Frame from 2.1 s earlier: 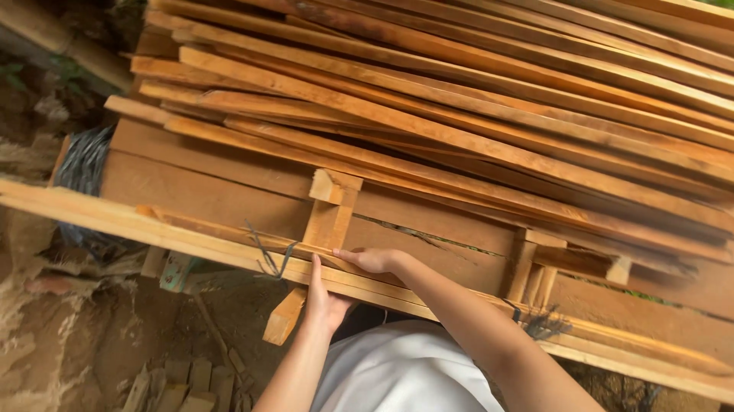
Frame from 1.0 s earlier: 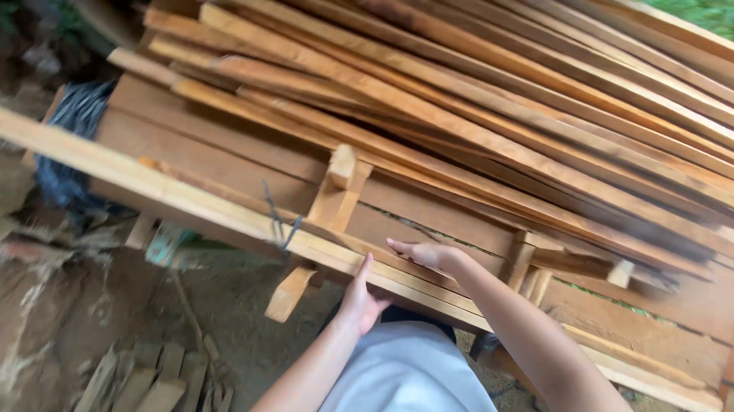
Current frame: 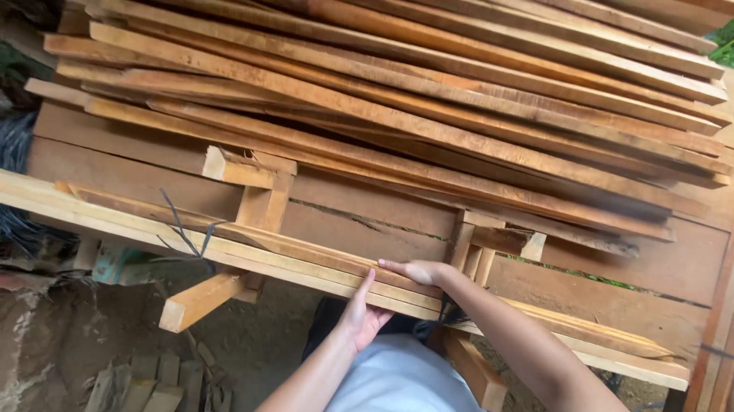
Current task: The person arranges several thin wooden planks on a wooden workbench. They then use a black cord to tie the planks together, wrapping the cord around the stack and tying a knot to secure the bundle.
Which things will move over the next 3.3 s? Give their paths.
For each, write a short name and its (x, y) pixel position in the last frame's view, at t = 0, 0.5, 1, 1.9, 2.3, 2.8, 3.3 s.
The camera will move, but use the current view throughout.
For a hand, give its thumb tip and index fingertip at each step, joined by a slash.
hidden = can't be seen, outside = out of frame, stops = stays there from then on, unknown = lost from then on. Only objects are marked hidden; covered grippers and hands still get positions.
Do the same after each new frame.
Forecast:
tied bundle of wooden planks: (327, 270) (325, 274) (323, 274) (325, 246) (332, 248) (335, 242) (336, 241)
left hand: (369, 272)/(388, 281) (299, 276)/(307, 276) (296, 272)/(306, 276) (303, 234)/(308, 248) (310, 237)/(316, 248) (318, 235)/(313, 246) (308, 231)/(321, 206)
right hand: (382, 262)/(391, 277) (381, 286)/(380, 259) (376, 316)/(387, 261) (369, 265)/(392, 234) (391, 250)/(417, 256) (393, 243)/(417, 245) (320, 268)/(335, 212)

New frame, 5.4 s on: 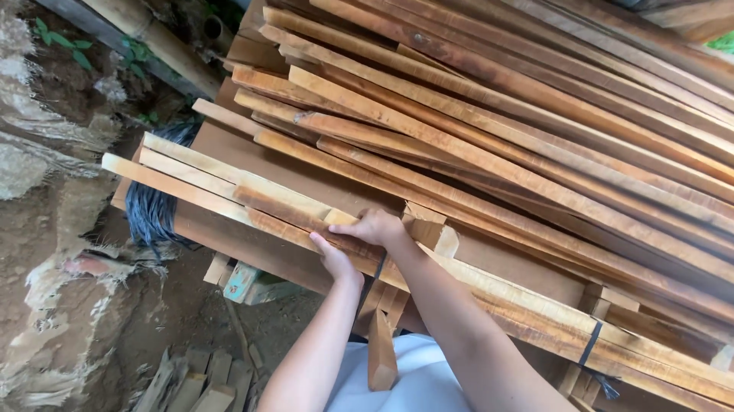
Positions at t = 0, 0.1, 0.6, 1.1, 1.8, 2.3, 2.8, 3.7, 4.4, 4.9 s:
tied bundle of wooden planks: (468, 291) (470, 293) (490, 305) (483, 300) (480, 305) (480, 333) (484, 330) (492, 324) (488, 331) (481, 335)
left hand: (311, 226)/(331, 237) (317, 225)/(333, 243) (382, 283)/(369, 274) (517, 333)/(507, 276) (524, 349)/(497, 296) (470, 357)/(480, 314) (479, 353)/(494, 317) (517, 323)/(507, 322) (427, 321)/(426, 315) (427, 288)/(417, 301)
right hand: (331, 233)/(358, 227) (337, 231)/(360, 223) (502, 303)/(501, 288) (551, 337)/(556, 305) (547, 349)/(545, 314) (555, 399)/(553, 345) (559, 388)/(562, 346) (565, 375)/(564, 338) (455, 319)/(453, 295) (426, 296)/(430, 289)

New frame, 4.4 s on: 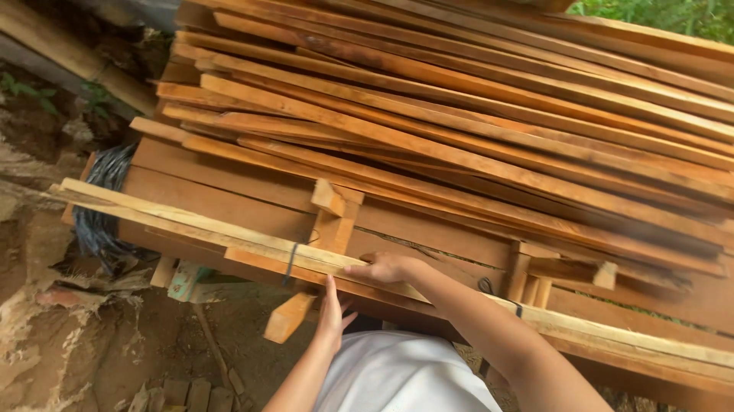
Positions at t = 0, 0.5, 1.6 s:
left hand: (327, 277)/(343, 281) (322, 246)/(331, 268) (321, 245)/(331, 265)
right hand: (350, 272)/(366, 261) (335, 261)/(353, 262) (442, 295)/(442, 287)

